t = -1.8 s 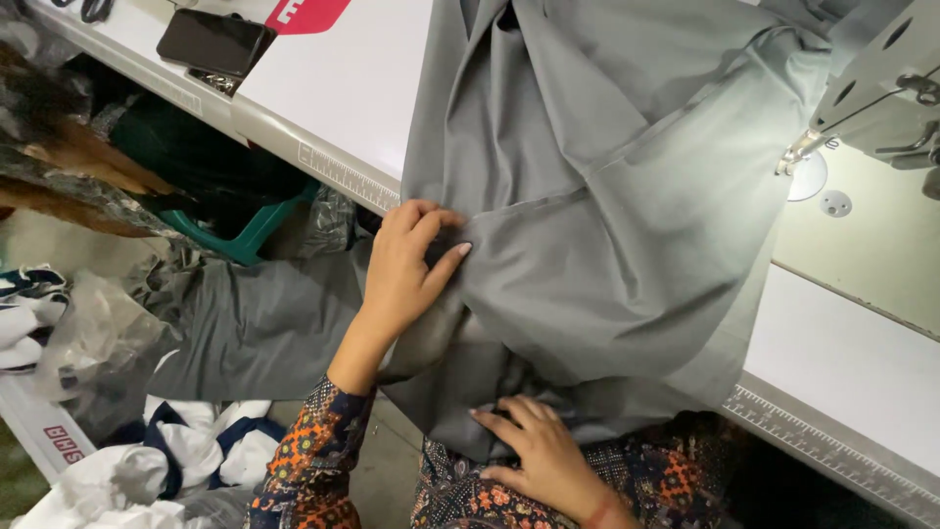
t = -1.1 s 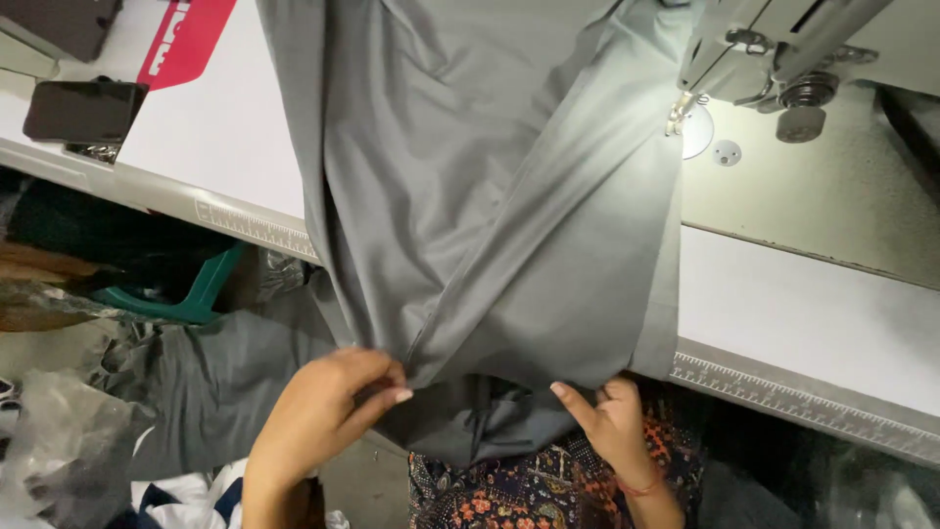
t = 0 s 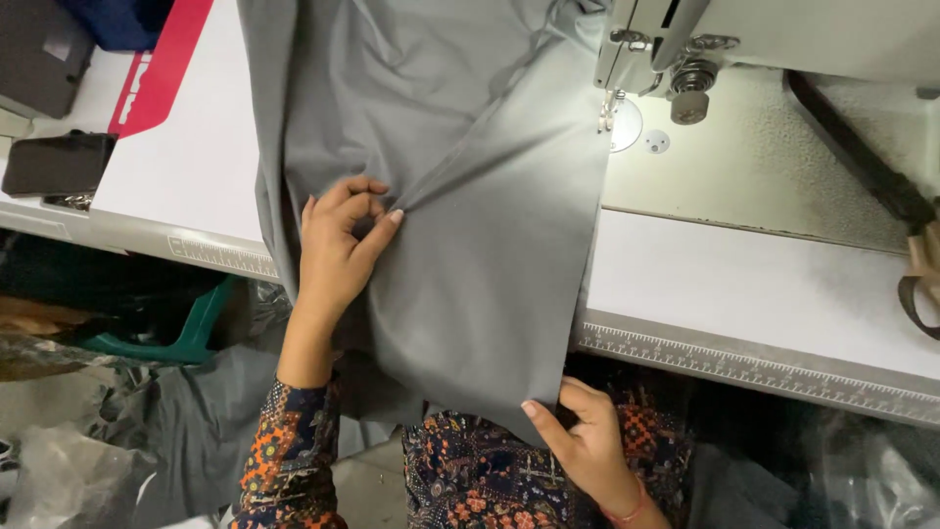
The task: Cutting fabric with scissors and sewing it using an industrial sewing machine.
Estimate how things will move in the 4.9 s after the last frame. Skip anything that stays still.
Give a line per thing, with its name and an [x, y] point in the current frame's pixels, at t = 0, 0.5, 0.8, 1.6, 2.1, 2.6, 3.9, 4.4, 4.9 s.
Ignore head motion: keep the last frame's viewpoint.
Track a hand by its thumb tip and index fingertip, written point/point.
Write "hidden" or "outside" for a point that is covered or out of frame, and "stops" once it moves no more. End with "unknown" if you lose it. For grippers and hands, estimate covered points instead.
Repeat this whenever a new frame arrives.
large gray fabric garment piece: [433, 206] [430, 193] [429, 197] [436, 204] [446, 200] [467, 206] [415, 224] [429, 203] [464, 179]
left hand: [397, 215]/[379, 226] [402, 224]/[383, 230] [518, 263]/[504, 205] [585, 254]/[579, 157] [526, 298]/[516, 216] [336, 329]/[290, 302] [178, 458]/[204, 455] [351, 312]/[315, 255] [311, 201]/[288, 147]
right hand: [529, 404]/[527, 396] [533, 400]/[533, 393] [533, 399]/[533, 393] [517, 399]/[517, 388] [515, 402]/[522, 388] [455, 435]/[444, 375] [489, 251]/[467, 220] unknown

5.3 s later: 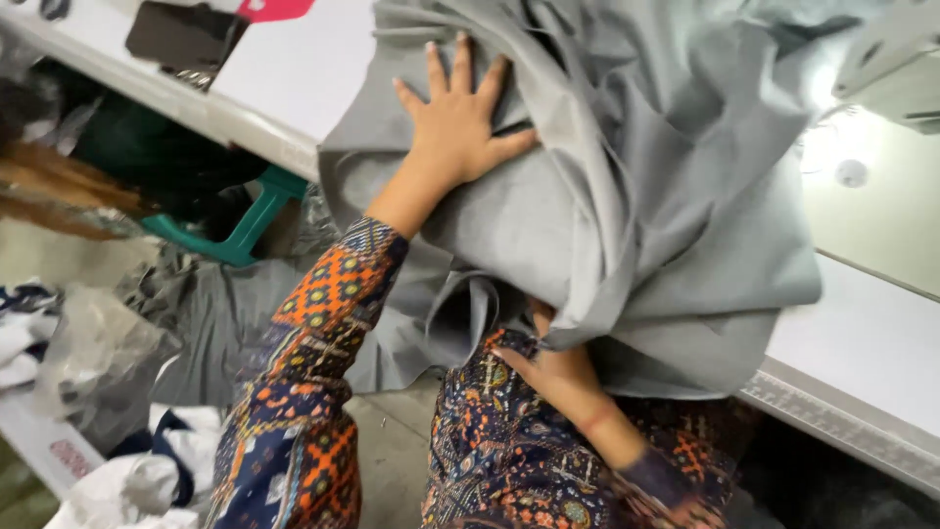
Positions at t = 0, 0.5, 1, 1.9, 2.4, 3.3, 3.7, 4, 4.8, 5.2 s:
large gray fabric garment piece: [602, 198] [585, 221] [591, 225] [598, 214] [585, 200] [567, 203] [569, 202] [577, 194] [596, 159] [590, 174]
left hand: [538, 142]/[503, 53] [552, 139]/[530, 50] [553, 146]/[549, 62] [532, 277]/[552, 239] [479, 168]/[478, 136] [735, 324]/[780, 251] [727, 326]/[777, 261] [717, 332]/[773, 276] [765, 253]/[826, 201] [721, 304]/[785, 251]
right hand: [503, 344]/[530, 295] [633, 409]/[616, 386] [667, 501]/[634, 458] [676, 366]/[691, 326] [633, 479]/[625, 465] [653, 492]/[649, 491] [644, 485]/[650, 481] [891, 499]/[904, 497] [893, 506]/[903, 500] [899, 487]/[900, 471]

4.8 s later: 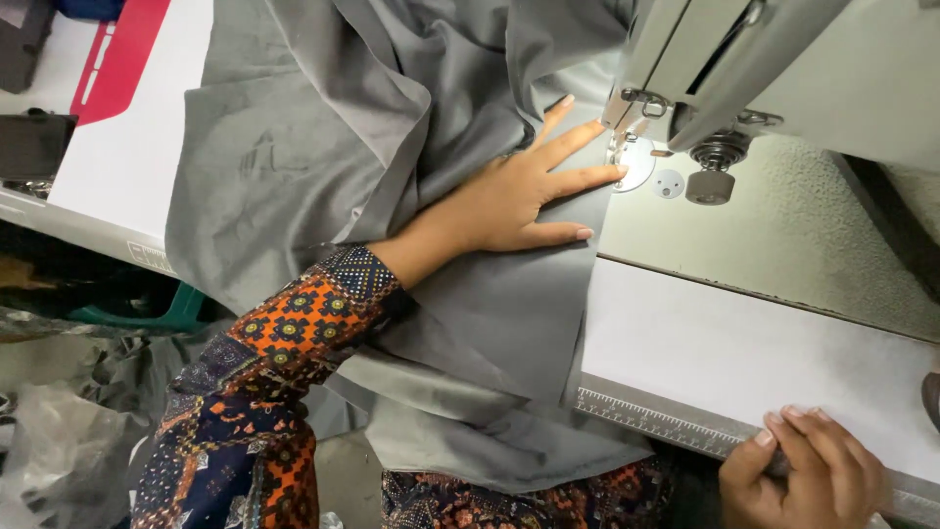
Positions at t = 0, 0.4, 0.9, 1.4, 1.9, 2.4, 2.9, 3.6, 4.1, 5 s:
large gray fabric garment piece: [411, 191] [409, 207] [428, 212] [431, 230] [435, 228] [420, 222] [412, 217] [421, 178] [409, 184] [413, 168]
left hand: [587, 236]/[621, 175] [566, 293]/[603, 229] [505, 355]/[533, 286] [376, 217]/[370, 182] [384, 218]/[389, 197] [592, 339]/[589, 224] [579, 352]/[587, 230] [609, 214]/[607, 96] [578, 264]/[604, 189] [563, 259]/[593, 191]
right hand: [770, 431]/[778, 422] [767, 413]/[768, 397] [681, 416]/[695, 408] [577, 396]/[575, 389] [574, 399]/[573, 390] [581, 400]/[577, 393] [691, 400]/[698, 403] [686, 389]/[695, 391] [689, 377]/[695, 381] [697, 368]/[703, 375]

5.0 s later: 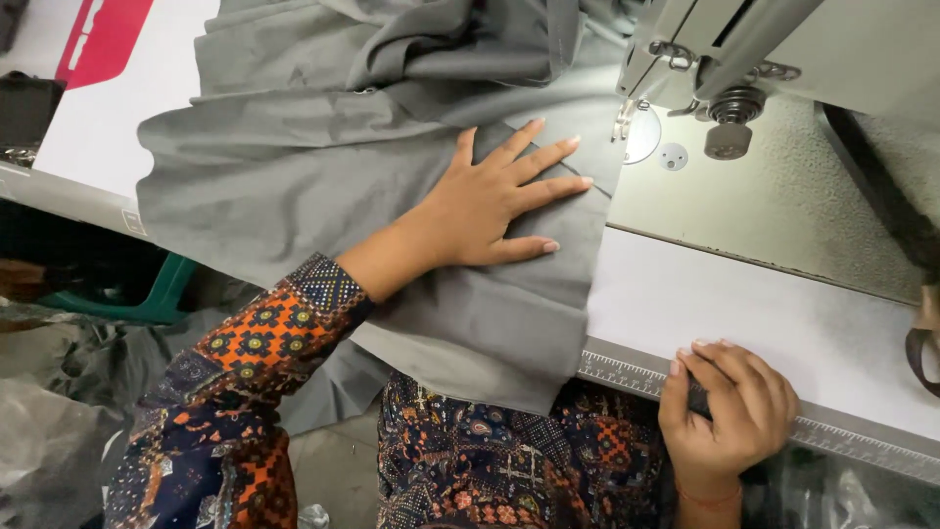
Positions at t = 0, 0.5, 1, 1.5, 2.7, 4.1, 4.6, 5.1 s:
large gray fabric garment piece: [404, 154] [395, 139] [402, 126] [374, 96] [368, 92] [368, 242] [352, 244] [324, 237]
large brass-handled tailor's scissors: [908, 228] [908, 228] [908, 228] [908, 228] [665, 308] hidden [901, 153] [901, 153]
left hand: [553, 249]/[583, 181] [571, 194]/[603, 124] [575, 182]/[609, 112] [544, 132]/[598, 78] [522, 112]/[529, 97] unknown
right hand: [682, 356]/[688, 363] [686, 352]/[691, 359] [692, 344]/[700, 348] [691, 341]/[696, 344] [778, 343]/[665, 282] [367, 386]/[337, 333] [393, 346]/[386, 331] [419, 368]/[401, 366]

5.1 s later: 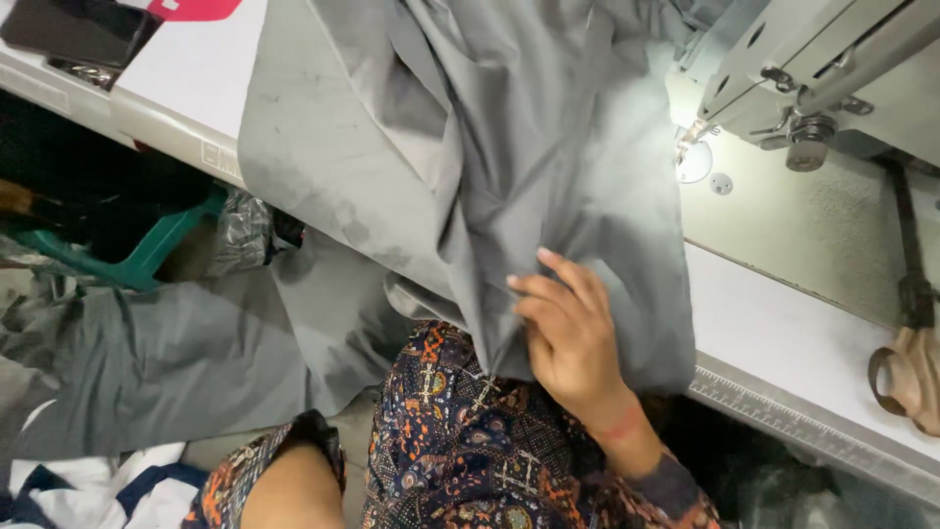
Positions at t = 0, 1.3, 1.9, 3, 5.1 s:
large gray fabric garment piece: [492, 176] [735, 379] [727, 340] [702, 280] [674, 316]
left hand: [407, 456]/[434, 443] [561, 198]/[561, 171] [639, 268]/[656, 202] [588, 40]/outside [620, 517]/[694, 378]
right hand: [539, 317]/[529, 310] outside [718, 297]/[748, 235] [729, 252]/[770, 192] unknown

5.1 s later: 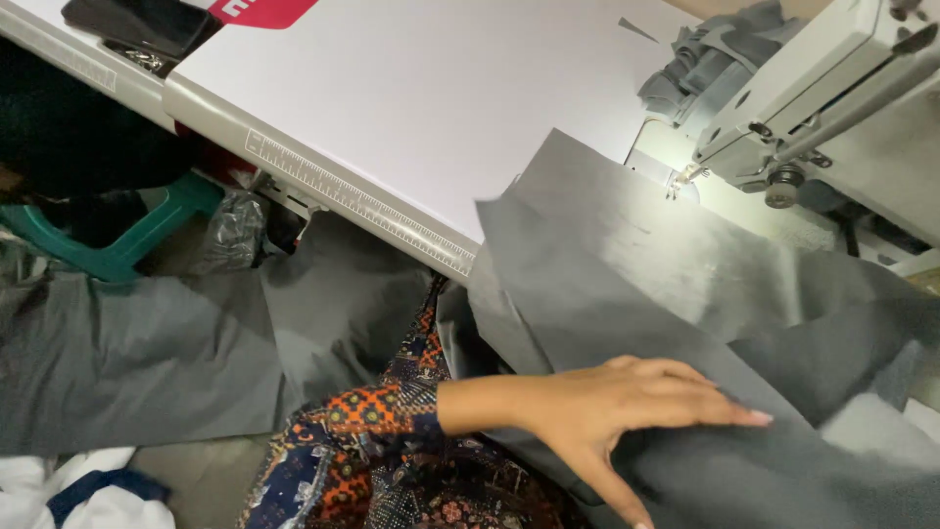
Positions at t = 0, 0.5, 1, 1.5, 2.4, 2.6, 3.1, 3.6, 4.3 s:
large gray fabric garment piece: [705, 345] [631, 301] [639, 310] [576, 296] [576, 304] [579, 303] [577, 310] [581, 314] [662, 339]
left hand: outside/[726, 409] [591, 475]/[650, 411] [544, 430]/[572, 378] [483, 393]/[457, 389] [457, 375]/[447, 347] [458, 375]/[450, 347] [553, 278]/[556, 210] [546, 251]/[548, 186] [591, 280]/[598, 211]

